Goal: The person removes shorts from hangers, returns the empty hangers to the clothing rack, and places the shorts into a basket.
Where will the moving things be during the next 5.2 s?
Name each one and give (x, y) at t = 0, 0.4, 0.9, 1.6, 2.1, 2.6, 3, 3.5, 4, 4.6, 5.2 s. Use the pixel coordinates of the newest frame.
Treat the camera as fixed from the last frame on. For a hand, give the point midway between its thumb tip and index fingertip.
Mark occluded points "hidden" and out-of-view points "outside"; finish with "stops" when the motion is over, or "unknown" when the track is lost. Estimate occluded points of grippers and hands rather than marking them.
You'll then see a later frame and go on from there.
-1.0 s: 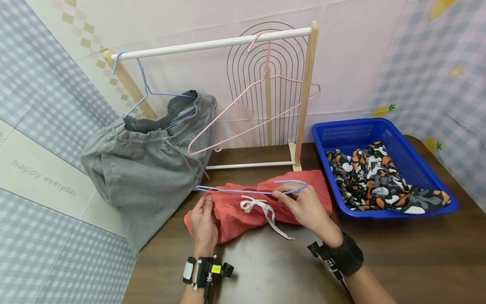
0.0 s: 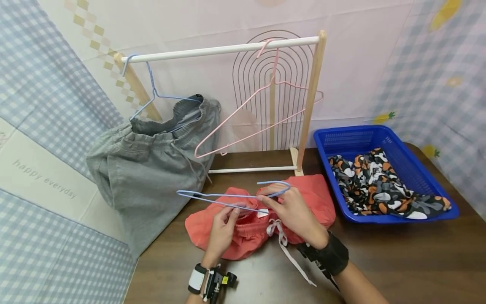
red shorts: (251, 226) (245, 228) (229, 229) stops
blue wire hanger: (247, 198) (238, 193) (220, 189) (195, 184) (189, 179) (196, 166) (205, 148) (223, 129) (230, 113) (230, 96) (228, 96)
left hand: (243, 206) (237, 203) (213, 202) (170, 209) (127, 214) (131, 208) (140, 189) (156, 160) (163, 136) (159, 117) (153, 130)
right hand: (258, 196) (247, 193) (246, 198) (239, 196) (237, 178) (243, 158) (252, 146) (265, 138) (270, 131) (270, 121) (271, 117)

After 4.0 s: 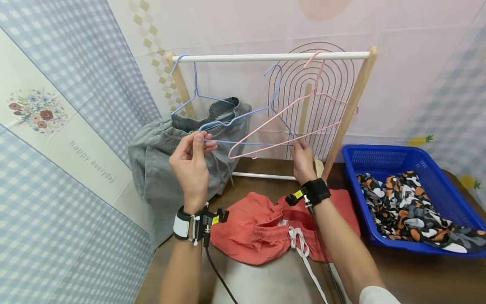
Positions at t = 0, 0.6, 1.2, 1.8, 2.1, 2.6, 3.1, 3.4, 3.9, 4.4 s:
blue wire hanger: (262, 118) (264, 102) (262, 102) (262, 106) (262, 107) (276, 112) (274, 111) stops
left hand: (204, 133) (205, 115) (198, 127) (199, 138) (202, 144) (219, 149) (223, 152) (224, 160) (238, 175) (252, 190)
right hand: (298, 140) (300, 130) (301, 126) (308, 122) (313, 121) (318, 123) (313, 133) (310, 145) (319, 168) (327, 181)

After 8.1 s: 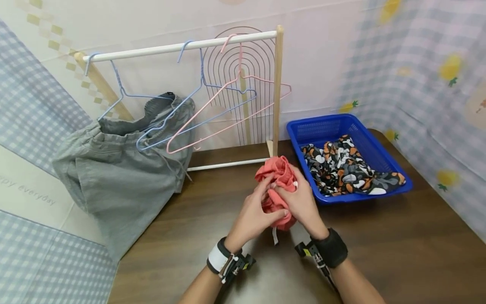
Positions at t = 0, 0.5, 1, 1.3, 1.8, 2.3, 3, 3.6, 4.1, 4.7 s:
red shorts: (278, 186) (306, 161) (335, 142) (328, 147) (319, 154) (318, 158) (319, 162) stops
left hand: (283, 192) (304, 186) (302, 197) (295, 200) (282, 200) (265, 207) (237, 200) (226, 195) (210, 193) (190, 188)
right hand: (280, 174) (313, 147) (343, 124) (332, 141) (314, 166) (317, 169) (309, 170) (288, 173) (258, 177) (235, 178)

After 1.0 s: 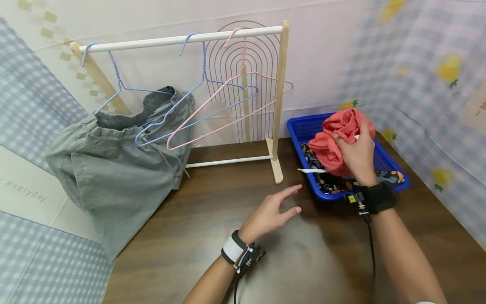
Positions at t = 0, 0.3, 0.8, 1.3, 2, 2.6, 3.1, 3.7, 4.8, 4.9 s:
red shorts: (338, 142) (330, 146) (320, 153) (320, 157) (322, 162) stops
left hand: (303, 196) (296, 199) (282, 199) (265, 205) (237, 198) (226, 193) (210, 191) (190, 186) (144, 167) (143, 166)
right hand: (345, 124) (333, 140) (314, 164) (317, 168) (310, 169) (289, 172) (259, 175) (235, 176) (205, 155) (204, 153)

